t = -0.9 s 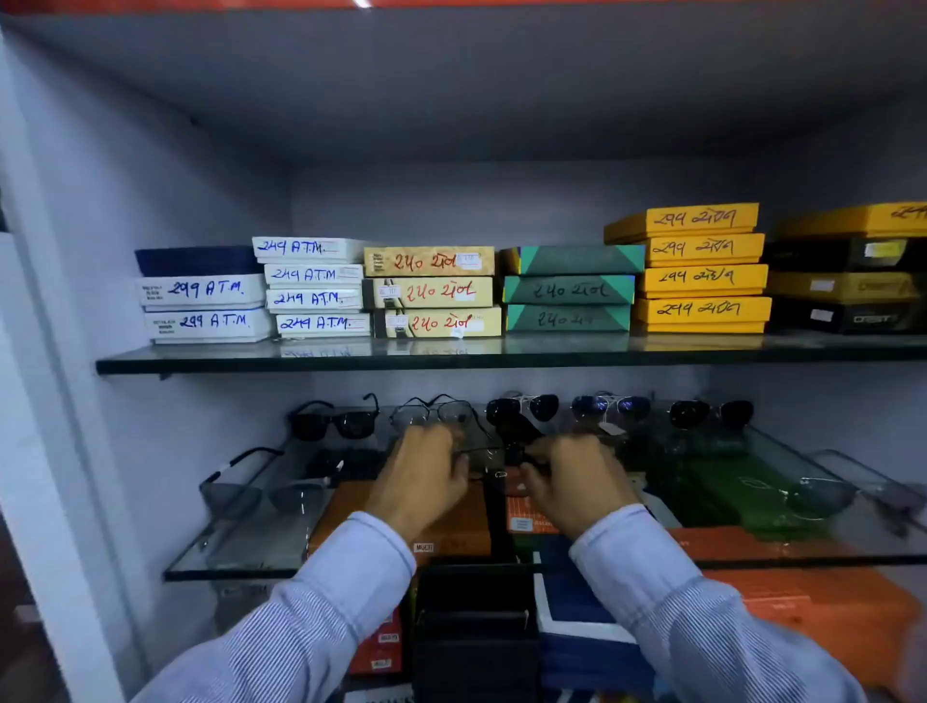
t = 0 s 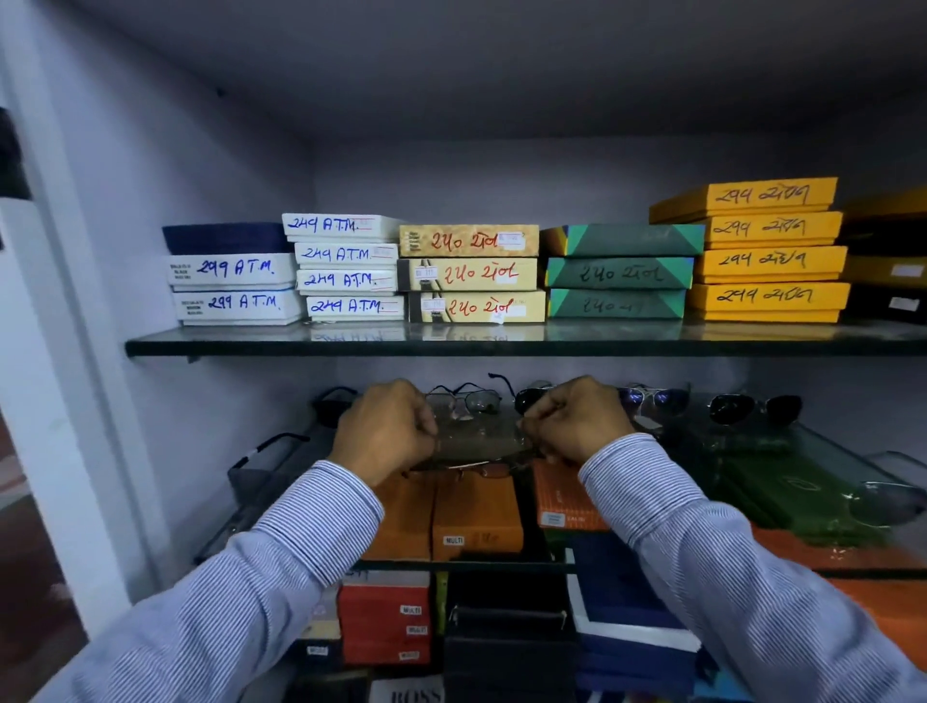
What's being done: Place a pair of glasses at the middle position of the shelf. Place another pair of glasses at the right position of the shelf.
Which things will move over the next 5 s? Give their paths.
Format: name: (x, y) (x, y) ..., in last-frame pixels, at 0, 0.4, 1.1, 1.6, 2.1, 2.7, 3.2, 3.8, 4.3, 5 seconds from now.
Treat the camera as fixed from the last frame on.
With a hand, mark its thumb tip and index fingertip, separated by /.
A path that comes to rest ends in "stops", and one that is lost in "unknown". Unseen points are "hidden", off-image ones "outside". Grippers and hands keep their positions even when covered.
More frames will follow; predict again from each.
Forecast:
thin metal-framed glasses with light brown lenses: (475, 455) (442, 479) (437, 486) (455, 491) stops
thin-framed sunglasses with grey lenses: hidden hidden hidden (621, 456) (613, 444) (682, 435) (720, 443) (740, 496) (731, 502) hidden
left hand: (434, 446)/(433, 434) (388, 446)/(385, 431) (380, 455)/(384, 438) (519, 430)/(522, 428) (562, 445)/(580, 434) (642, 424)/(639, 415) (700, 457)/(683, 432) (681, 458)/(678, 454) (675, 462)/(675, 458) (541, 408)/(557, 400)
right hand: (529, 427)/(529, 427) (506, 450)/(510, 451) (497, 463)/(504, 461) (651, 445)/(639, 451) (600, 468)/(628, 453) (724, 462)/(730, 466) (774, 445)/(767, 444) (804, 461)/(821, 434) (801, 479)/(817, 442) (609, 427)/(618, 408)

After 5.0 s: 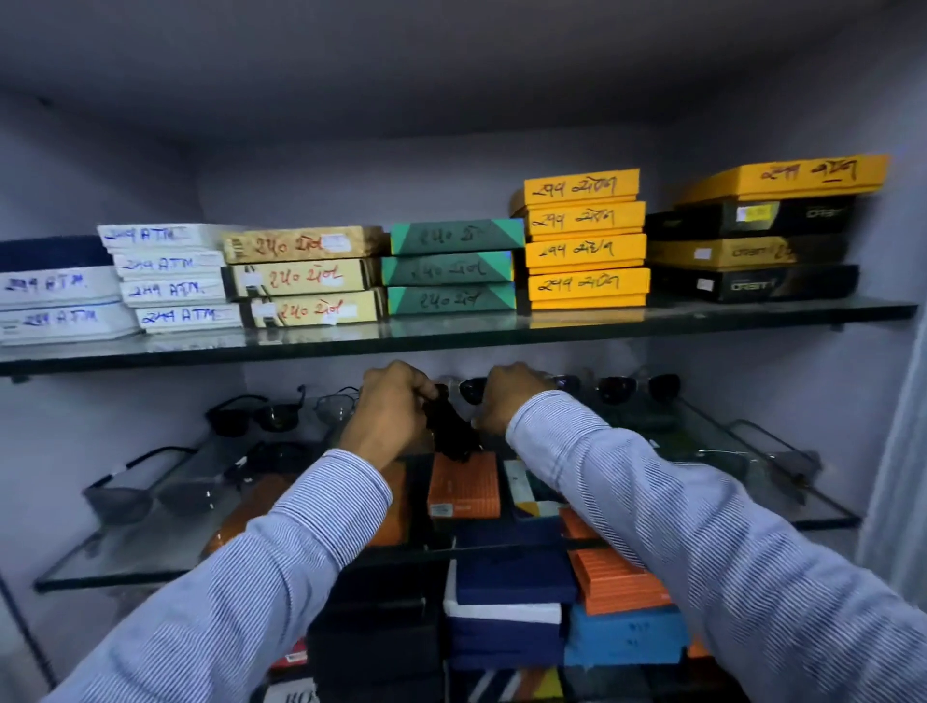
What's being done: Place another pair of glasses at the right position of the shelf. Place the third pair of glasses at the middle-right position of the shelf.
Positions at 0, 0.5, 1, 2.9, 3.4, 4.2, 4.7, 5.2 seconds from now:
thick black-framed sunglasses with brown lenses: (452, 428) (443, 424) (453, 413) (463, 475) (491, 478) (492, 472) (476, 476) (477, 484)
left hand: (410, 404)/(428, 395) (382, 403)/(404, 395) (424, 420)/(411, 394) (413, 445)/(399, 431) unknown
right hand: (474, 418)/(490, 398) (447, 444)/(458, 409) (485, 423)/(480, 411) (494, 449)/(513, 432) unknown

